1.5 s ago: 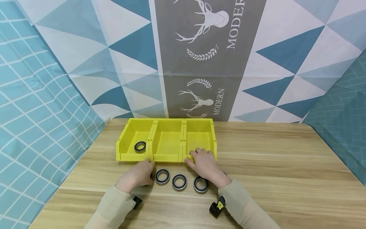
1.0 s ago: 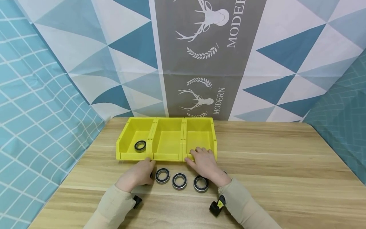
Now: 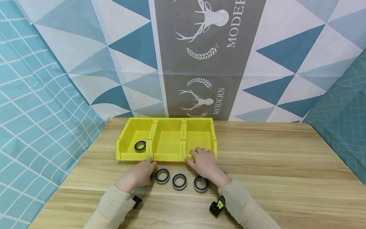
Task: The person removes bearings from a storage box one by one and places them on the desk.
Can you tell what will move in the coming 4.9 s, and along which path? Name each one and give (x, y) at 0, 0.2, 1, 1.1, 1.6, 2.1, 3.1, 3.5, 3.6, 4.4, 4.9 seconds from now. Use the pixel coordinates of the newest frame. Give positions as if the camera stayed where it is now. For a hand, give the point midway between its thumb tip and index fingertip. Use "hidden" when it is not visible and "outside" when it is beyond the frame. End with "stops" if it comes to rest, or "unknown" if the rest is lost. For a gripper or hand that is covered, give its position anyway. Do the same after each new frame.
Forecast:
left hand: (147, 179) (146, 179) (147, 179) (147, 179) (147, 178) (146, 173) (139, 143) stops

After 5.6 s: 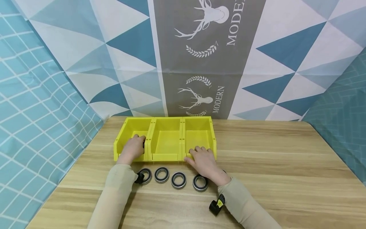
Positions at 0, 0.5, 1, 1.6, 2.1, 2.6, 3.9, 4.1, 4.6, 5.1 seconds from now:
black and silver ring bearing: (144, 144) (143, 144) (143, 144) (142, 144) (142, 144) (141, 144) (135, 145) (134, 147) (135, 153) (135, 156)
left hand: (140, 143) (140, 144) (139, 144) (139, 144) (138, 145) (136, 144) (132, 145) (130, 147) (131, 154) (132, 159)

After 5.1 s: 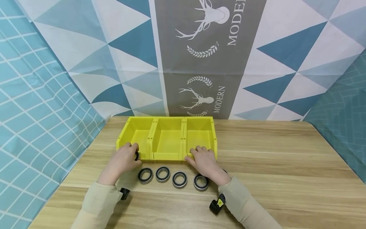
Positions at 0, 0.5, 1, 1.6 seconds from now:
black and silver ring bearing: (136, 156) (136, 161) (135, 167) (135, 171)
left hand: (133, 159) (134, 166) (132, 172) (129, 175)

